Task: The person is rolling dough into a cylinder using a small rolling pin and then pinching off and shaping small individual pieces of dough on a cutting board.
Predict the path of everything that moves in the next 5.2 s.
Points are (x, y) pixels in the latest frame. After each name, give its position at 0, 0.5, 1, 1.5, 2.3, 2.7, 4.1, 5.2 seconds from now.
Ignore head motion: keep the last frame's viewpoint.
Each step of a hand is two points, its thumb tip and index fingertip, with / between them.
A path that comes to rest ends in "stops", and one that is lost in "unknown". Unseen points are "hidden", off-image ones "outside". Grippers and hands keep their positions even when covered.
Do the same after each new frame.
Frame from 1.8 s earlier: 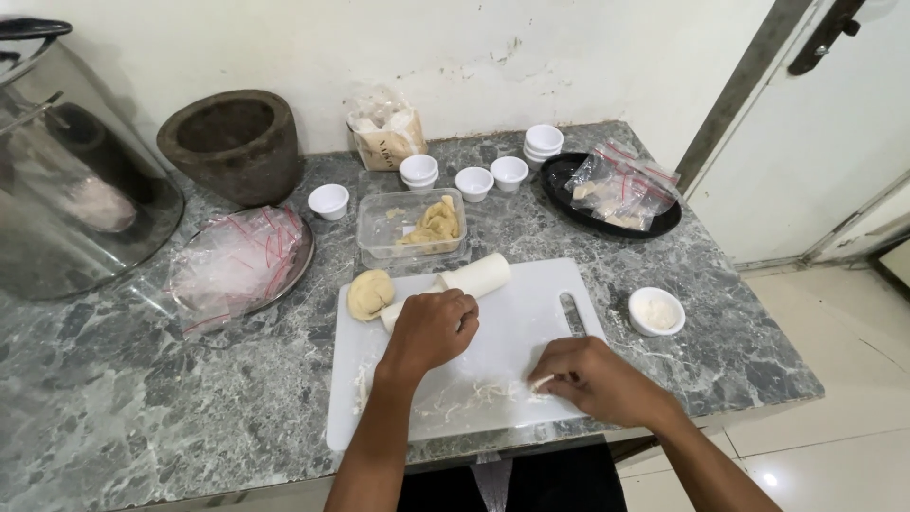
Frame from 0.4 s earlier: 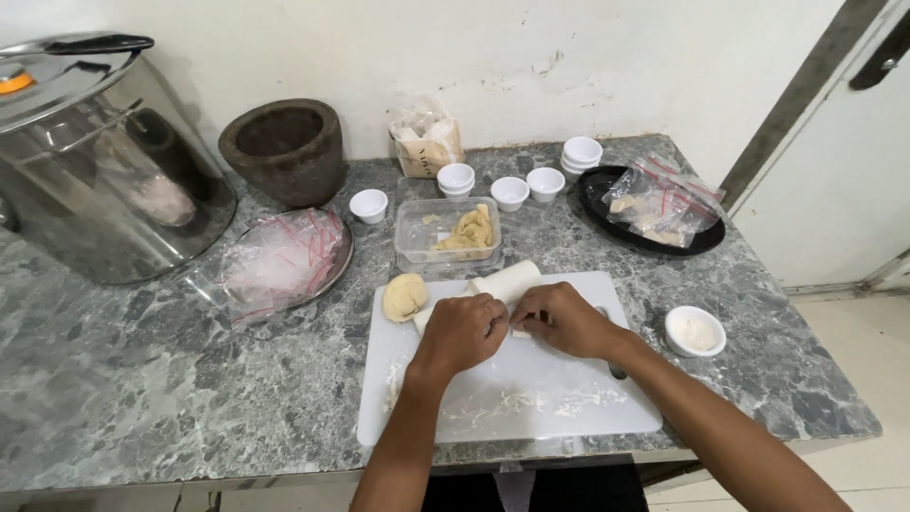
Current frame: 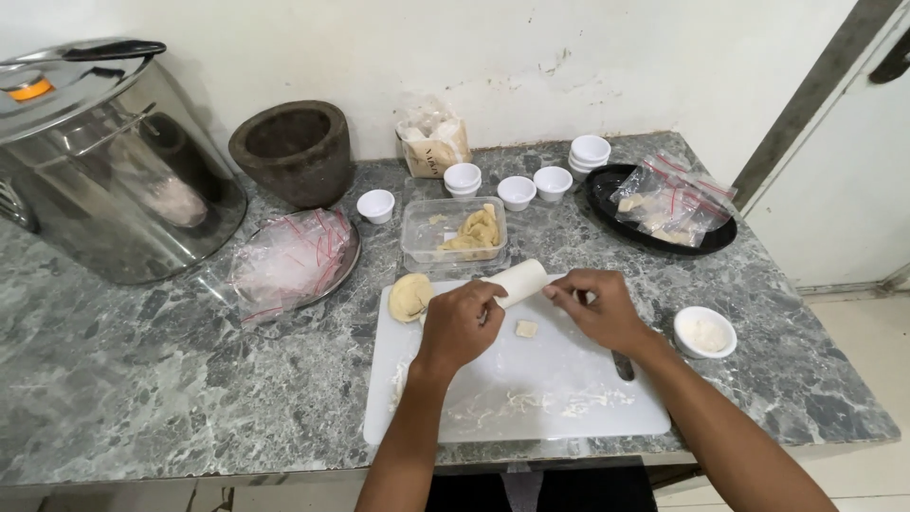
small clear zip bag: hidden hidden (237, 296) (454, 270) (532, 272) (535, 277) (529, 301) (532, 323)
left hand: (491, 299)/(503, 295) (379, 256)/(368, 230) (263, 300)/(222, 291) (465, 270)/(444, 253) (547, 281)/(525, 240) (567, 303)/(549, 242) (552, 334)/(553, 279) (550, 353)/(559, 307)
right hand: (547, 292)/(546, 295) (550, 295)/(541, 289) (543, 304)/(535, 296) (538, 307)/(531, 276) (559, 279)/(559, 283) (551, 289)/(554, 298) (543, 317)/(542, 316) (519, 367)/(503, 346)

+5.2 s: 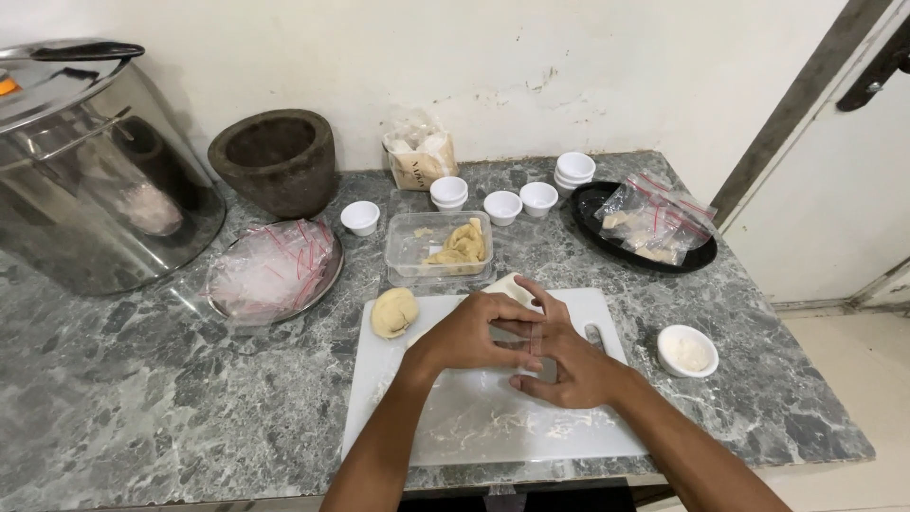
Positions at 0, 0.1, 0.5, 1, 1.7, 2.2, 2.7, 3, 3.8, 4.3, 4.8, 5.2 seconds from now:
flat square dough piece: hidden hidden hidden (512, 343) (559, 281) (538, 302) hidden hidden hidden hidden hidden hidden
small clear zip bag: (518, 340) (519, 339) (515, 339) (478, 279) (511, 312) (517, 319) (516, 321) (518, 327) (652, 213) (667, 215) hidden hidden
left hand: (535, 371)/(544, 323) (538, 374)/(545, 325) (539, 367)/(544, 326) (492, 277)/(497, 238) (528, 310)/(534, 292) (529, 310)/(539, 289) (531, 309)/(542, 291) (530, 307)/(543, 291) (542, 347)/(555, 326) (535, 345)/(559, 327) (401, 253)/(393, 260) (422, 323)/(400, 298)
right hand: (504, 384)/(488, 363) (509, 383)/(489, 358) (509, 385)/(479, 343) (513, 354)/(510, 337) (563, 282)/(569, 261) (547, 299)/(548, 288) (548, 301)/(546, 291) (524, 337)/(530, 325) (687, 214)/(684, 198) (704, 220)/(705, 198) (516, 283)/(506, 271) (492, 296)/(484, 281)

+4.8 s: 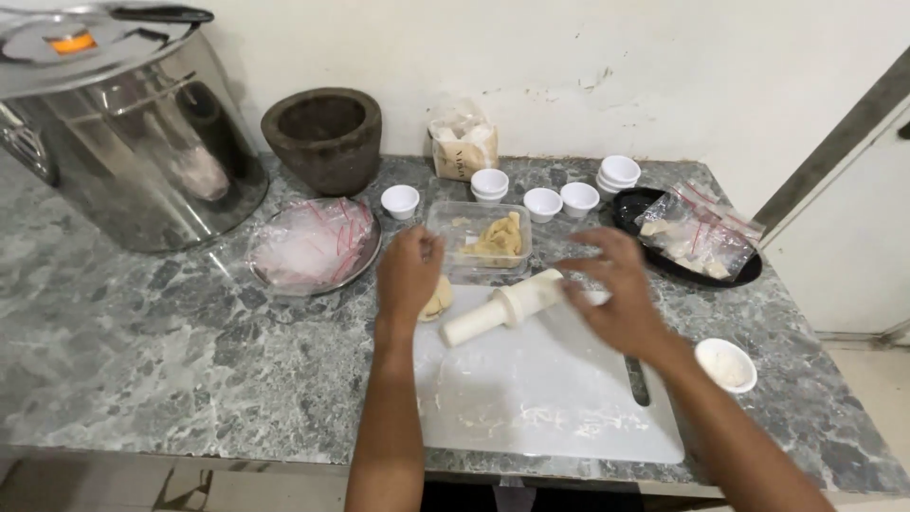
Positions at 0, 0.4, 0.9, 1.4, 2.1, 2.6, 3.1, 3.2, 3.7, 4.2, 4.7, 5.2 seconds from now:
large ball of dough: (438, 296) (440, 286) (480, 252) (528, 277) (513, 265) (504, 260) (471, 243) (442, 235) (425, 239) (430, 273) (438, 289) (435, 291)
small lump of dough: hidden hidden hidden hidden (534, 300) (534, 307) (541, 312) (538, 320) (531, 331) (524, 340) (530, 294) (558, 276)
left hand: (444, 240)/(434, 246) (459, 311)/(437, 285) (489, 251)/(484, 228) (551, 295)/(541, 262) (538, 268)/(516, 244) (529, 261)/(500, 234) (499, 240)/(468, 217) (462, 224)/(437, 213) (446, 225)/(419, 222) (446, 274)/(424, 258) (459, 266)/(437, 273) (522, 261)/(515, 272)
right hand: (561, 281)/(552, 268) (534, 291)/(528, 275) (523, 303)/(520, 284) (535, 302)/(541, 299) (528, 305)/(536, 301) (530, 306)/(529, 303) (531, 311)/(528, 308) (533, 317)/(526, 313) (521, 354)/(510, 348) (530, 341)/(515, 339) (545, 304)/(528, 298) (559, 285)/(555, 262)

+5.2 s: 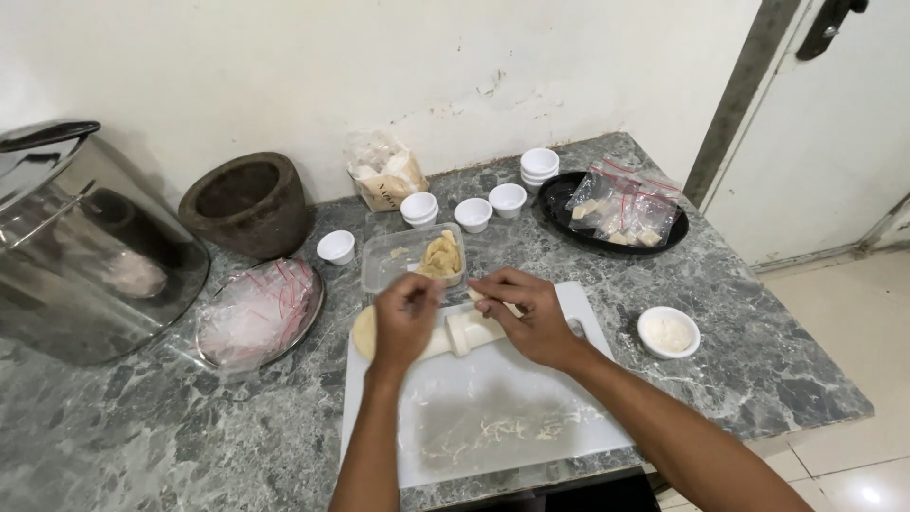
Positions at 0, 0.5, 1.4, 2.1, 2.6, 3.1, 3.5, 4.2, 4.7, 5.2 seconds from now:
left hand: (443, 283)/(442, 295) (481, 298)/(478, 309) (473, 293)/(485, 295) (493, 303)/(494, 323) (485, 306)/(491, 316) (479, 306)/(480, 307) (491, 317)/(489, 308) (489, 310)/(490, 303) (479, 306)/(473, 309) (483, 318)/(472, 309)
right hand: (479, 299)/(469, 279) (480, 299)/(470, 277) (475, 304)/(462, 294) (484, 310)/(465, 295) (475, 316)/(473, 308) (464, 325)/(456, 294) (477, 316)/(463, 302) (477, 308)/(466, 303) (470, 320)/(467, 298) (479, 316)/(461, 300)

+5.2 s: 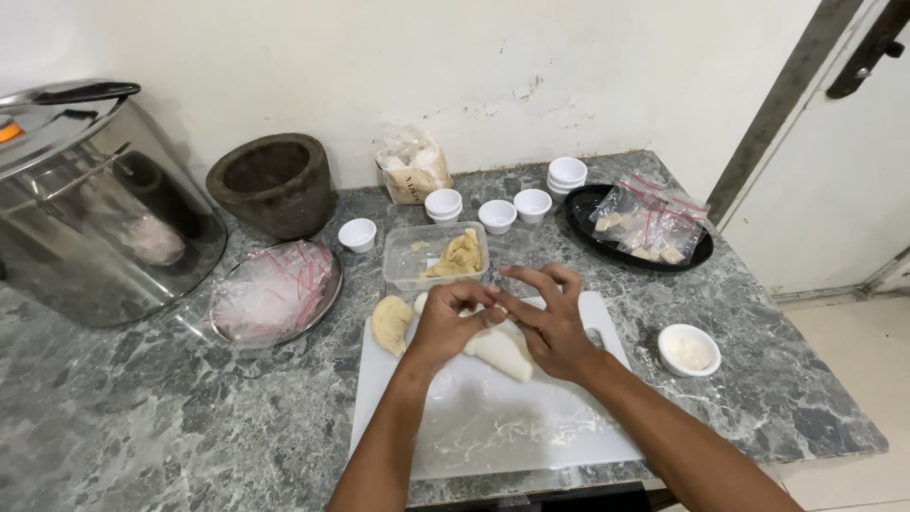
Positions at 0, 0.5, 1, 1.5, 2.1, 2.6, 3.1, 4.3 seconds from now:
right hand: (508, 312)/(492, 295) (507, 309)/(504, 305) (507, 313)/(491, 297) (514, 309)/(492, 282) (506, 307)/(503, 303) (500, 321)/(499, 304) (513, 306)/(492, 291) (504, 319)/(499, 312)

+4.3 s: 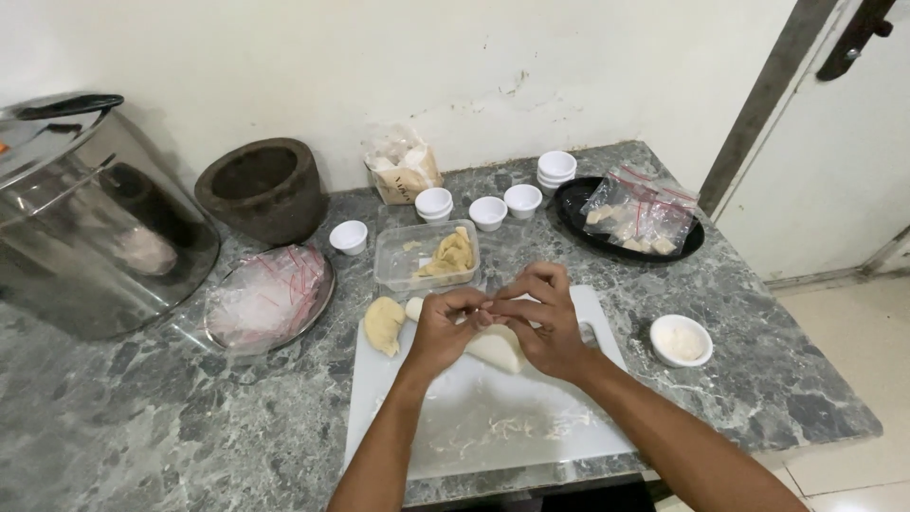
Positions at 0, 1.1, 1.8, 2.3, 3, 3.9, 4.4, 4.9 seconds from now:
white plastic rolling pin: (475, 341) (475, 341) (462, 328) (448, 313) (447, 326) (448, 345) (458, 345) (423, 391)
small lump of dough: (489, 310) (472, 298) (491, 329) (501, 344) (483, 335) stops
left hand: (497, 311)/(494, 314) (485, 300)/(484, 303) (491, 363)/(467, 319) (475, 326)/(451, 290) (472, 344)/(457, 311) (460, 305)/(436, 290) (539, 279)/(518, 296) (567, 347)/(546, 347)
right hand: (492, 317)/(486, 311) (484, 323)/(475, 298) (520, 328)/(513, 318) (517, 355)/(515, 339) (446, 241)/(452, 238) (451, 278)/(452, 251) (456, 299)/(456, 275) (463, 308)/(464, 297)

